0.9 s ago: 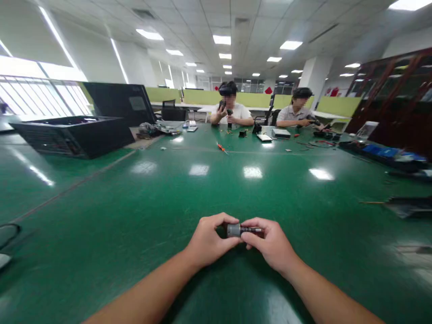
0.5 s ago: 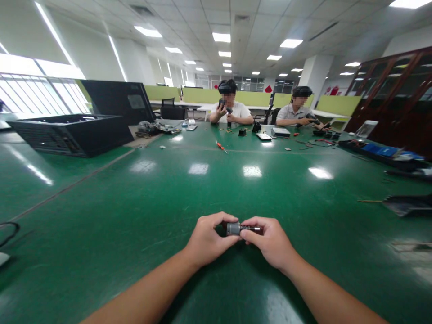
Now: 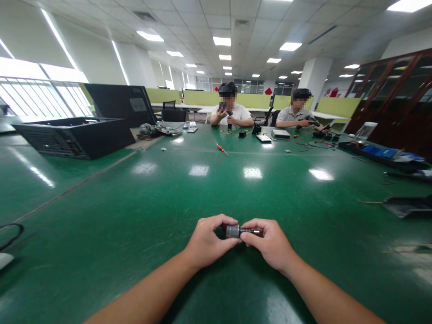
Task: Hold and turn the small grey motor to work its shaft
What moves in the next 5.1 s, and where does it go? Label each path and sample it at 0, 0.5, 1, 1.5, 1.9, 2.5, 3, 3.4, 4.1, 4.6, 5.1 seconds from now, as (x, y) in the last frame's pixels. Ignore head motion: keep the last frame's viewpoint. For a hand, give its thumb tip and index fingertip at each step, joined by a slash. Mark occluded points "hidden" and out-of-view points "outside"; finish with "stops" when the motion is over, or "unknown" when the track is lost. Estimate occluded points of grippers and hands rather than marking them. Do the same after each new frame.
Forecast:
small grey motor with threaded shaft: (234, 231) (234, 229) (234, 228) (233, 228) (233, 227) (232, 226) (232, 225) (231, 225) stops
left hand: (239, 239)/(237, 226) (240, 238)/(238, 225) (239, 237)/(237, 224) (240, 236)/(236, 223) (240, 235)/(236, 223) (239, 235)/(235, 222) (239, 234)/(235, 221) (238, 234)/(234, 221) (238, 233)/(234, 220) stops
right hand: (242, 235)/(240, 233) (242, 234)/(240, 231) (242, 233)/(241, 231) (243, 232)/(242, 230) (243, 232)/(242, 229) (244, 230)/(243, 229) (245, 229)/(244, 227) (244, 228)/(245, 227) (245, 227)/(245, 226) (246, 224)/(246, 224) (246, 222)/(246, 222)

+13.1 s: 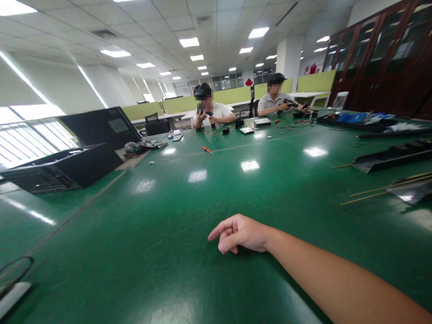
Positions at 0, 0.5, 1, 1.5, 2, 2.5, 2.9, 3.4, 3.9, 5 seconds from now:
small grey motor with threaded shaft: hidden hidden (167, 244) (217, 219) (219, 219) (219, 218) stops
right hand: (218, 252)/(208, 242) (218, 254)/(209, 243) (228, 227)/(220, 210) (232, 226)/(223, 212) (229, 225)/(224, 216) (229, 223)/(224, 214) (225, 221)/(224, 221) (225, 219)/(225, 222) stops

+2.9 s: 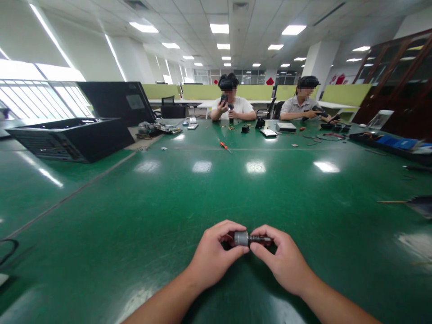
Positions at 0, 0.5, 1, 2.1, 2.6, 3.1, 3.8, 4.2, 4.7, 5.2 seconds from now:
left hand: (247, 249)/(247, 233) (247, 250)/(247, 234) (246, 249)/(245, 233) (246, 247)/(245, 231) (246, 247)/(244, 231) (246, 248)/(243, 230) (246, 248)/(243, 230) (246, 248)/(242, 230) (245, 246)/(241, 228) (244, 246)/(239, 227)
right hand: (253, 246)/(250, 245) (253, 243)/(251, 245) (254, 244)/(252, 245) (254, 241)/(252, 244) (254, 240)/(253, 245) (254, 239)/(254, 243) stops

